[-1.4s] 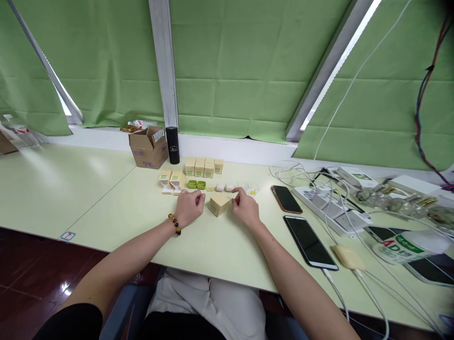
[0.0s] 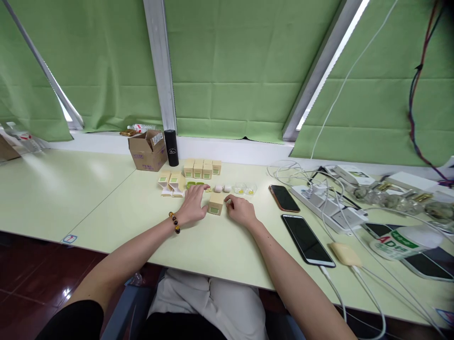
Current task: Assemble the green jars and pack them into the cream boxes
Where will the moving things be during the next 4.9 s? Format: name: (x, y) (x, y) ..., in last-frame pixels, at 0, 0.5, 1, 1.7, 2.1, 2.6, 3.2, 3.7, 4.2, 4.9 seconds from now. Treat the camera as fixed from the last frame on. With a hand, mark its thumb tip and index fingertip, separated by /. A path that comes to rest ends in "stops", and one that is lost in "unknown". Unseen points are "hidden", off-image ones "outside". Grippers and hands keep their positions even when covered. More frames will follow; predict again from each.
small cream box: (216, 204) (220, 197) (221, 173) (220, 171) stops
green jar lid: (190, 184) (190, 184) (190, 184) (190, 184) (190, 184) (190, 184) (190, 184) (190, 184) (195, 189) (213, 199)
left hand: (205, 206)/(210, 189) (216, 198)/(226, 186) (219, 172)/(224, 164) (216, 178)/(221, 175) (219, 187)/(220, 180) (218, 186)/(221, 181) (186, 189)/(187, 187) (184, 191)/(189, 193) (194, 196)/(197, 200) (208, 203)/(211, 203)
right hand: (231, 205)/(226, 202) (230, 205)/(226, 202) (230, 206)/(225, 201) (230, 206)/(225, 200) (230, 206)/(225, 201) (230, 206)/(225, 201) (231, 206)/(226, 202) (231, 206)/(225, 202) (228, 205)/(224, 198) (216, 206)/(217, 191)

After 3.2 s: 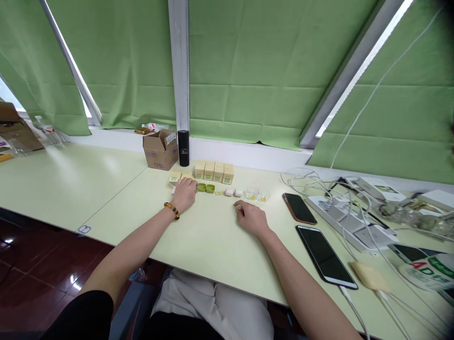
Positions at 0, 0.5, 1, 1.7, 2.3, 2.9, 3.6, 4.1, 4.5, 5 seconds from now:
green jar lid: (201, 187) (201, 187) (206, 191) (225, 203) (222, 201) (205, 187) (208, 189) (216, 197) (220, 204) (221, 207)
small yellow ring pin: (221, 193) (221, 193) (221, 193) hidden hidden hidden (229, 203) (230, 202) (226, 204) (224, 208)
left hand: (196, 190)/(197, 189) (193, 192)/(198, 194) (204, 198)/(207, 203) (220, 206)/(222, 206) (222, 209)/(221, 196) (203, 187)/(207, 182) (206, 190)/(209, 180) (213, 199)/(216, 189) (220, 215)/(221, 197) (224, 219)/(224, 201)
right hand: (241, 211)/(236, 206) (241, 211)/(235, 206) (238, 210)/(234, 203) (227, 210)/(229, 195) (222, 208)/(224, 200) (220, 195)/(216, 195) (232, 199)/(233, 199) (233, 204)/(230, 203) (231, 207)/(225, 203) (228, 208)/(223, 209)

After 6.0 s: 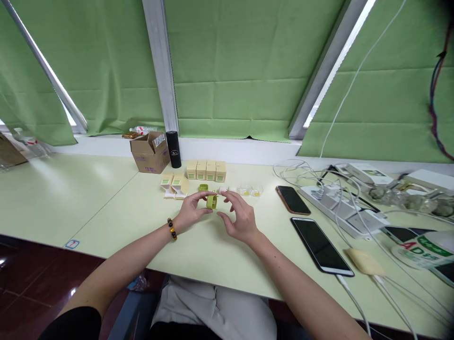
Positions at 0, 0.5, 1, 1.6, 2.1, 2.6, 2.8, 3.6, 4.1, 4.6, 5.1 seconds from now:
left hand: (215, 211)/(215, 194) (210, 202)/(209, 196) (209, 202)/(209, 204) (207, 198)/(206, 202) (206, 203)/(208, 191) (213, 209)/(216, 196) (213, 210)/(216, 196) (213, 209)/(215, 195) (214, 209)/(215, 195) (209, 200)/(213, 202) (209, 209)/(219, 193)
right hand: (221, 211)/(222, 194) (221, 208)/(220, 194) (220, 209)/(218, 197) (221, 207)/(220, 195) (223, 207)/(221, 193) (220, 211)/(215, 202) (220, 212)/(214, 203) (221, 211)/(213, 203) (221, 211)/(215, 201) (220, 211)/(217, 198) (220, 207)/(218, 195)

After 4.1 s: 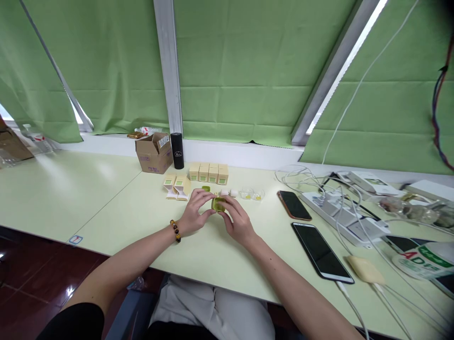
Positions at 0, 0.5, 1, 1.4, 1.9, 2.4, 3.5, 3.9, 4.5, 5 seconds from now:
green jar lid: (218, 204) (218, 203) (219, 204) (215, 202) (208, 193) (207, 192) (211, 198) stops
small white cylindrical insert: (233, 193) (233, 193) (233, 193) (233, 193) (233, 193) (233, 185) (221, 197) (220, 200) stops
left hand: (216, 211)/(218, 197) (212, 201)/(215, 204) (211, 210)/(222, 195) (214, 208)/(217, 195) (208, 196)/(210, 189) (204, 192)/(208, 187) (210, 196)/(211, 192) (214, 200)/(213, 194) (219, 209)/(215, 196) (216, 208)/(217, 191)
right hand: (223, 213)/(218, 203) (222, 213)/(220, 199) (222, 209)/(221, 197) (226, 207)/(225, 194) (238, 196)/(233, 189) (233, 187)/(232, 184) (220, 200)/(222, 193) (219, 201)/(218, 195) (220, 200)/(217, 196) (218, 200)/(219, 199)

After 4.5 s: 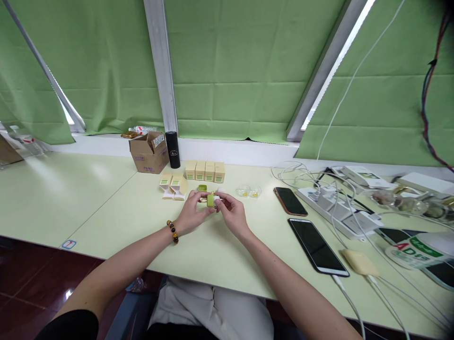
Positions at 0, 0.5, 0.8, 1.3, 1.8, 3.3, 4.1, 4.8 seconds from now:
left hand: (216, 208)/(211, 195) (213, 207)/(213, 189) (211, 202)/(209, 188) (212, 202)/(217, 197) (212, 202)/(217, 194) (214, 205)/(215, 195) (211, 200)/(215, 195) (214, 215)/(216, 193)
right hand: (216, 199)/(213, 194) (214, 199)/(215, 198) (215, 201)/(214, 197) (215, 207)/(210, 196) (215, 207)/(209, 197) (214, 208)/(211, 198) (213, 208)/(216, 197) (216, 202)/(221, 189)

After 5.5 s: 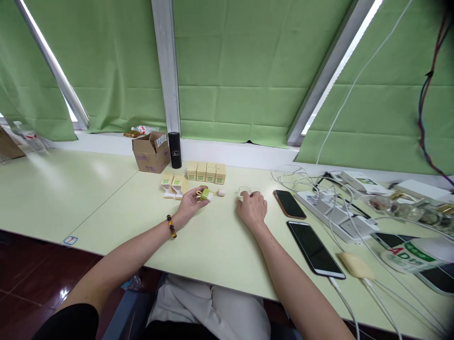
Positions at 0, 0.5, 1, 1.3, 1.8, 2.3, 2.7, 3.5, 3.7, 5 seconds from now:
green jar lid: (204, 194) (203, 192) (204, 194) (207, 199) (209, 201) (211, 200) (211, 201) (214, 201) stops
small yellow ring pin: (199, 194) (197, 192) (199, 193) (201, 198) (204, 201) (206, 201) (207, 202) (213, 203) (214, 208) (215, 201)
small white cylindrical insert: (209, 196) (208, 194) (210, 196) (213, 201) (216, 203) (217, 203) (217, 203) hidden hidden hidden
clear jar with yellow label: (243, 193) (233, 198) (221, 199) (217, 202) (218, 204) (219, 203) (219, 203) (218, 202) (216, 198) (216, 209)
left hand: (210, 202)/(208, 189) (208, 200)/(205, 186) (210, 203)/(207, 188) (212, 207)/(210, 191) (215, 213)/(213, 195) (214, 208)/(213, 194) (215, 210)/(214, 195) (209, 207)/(210, 201) (208, 209)/(212, 208) (190, 187)/(178, 181)
right hand: (241, 200)/(242, 195) (233, 203)/(239, 192) (220, 207)/(221, 192) (214, 208)/(217, 195) (215, 210)/(214, 197) (214, 209)/(215, 196) (214, 209)/(215, 196) (220, 207)/(221, 195) (221, 209)/(217, 201) (221, 210)/(221, 196)

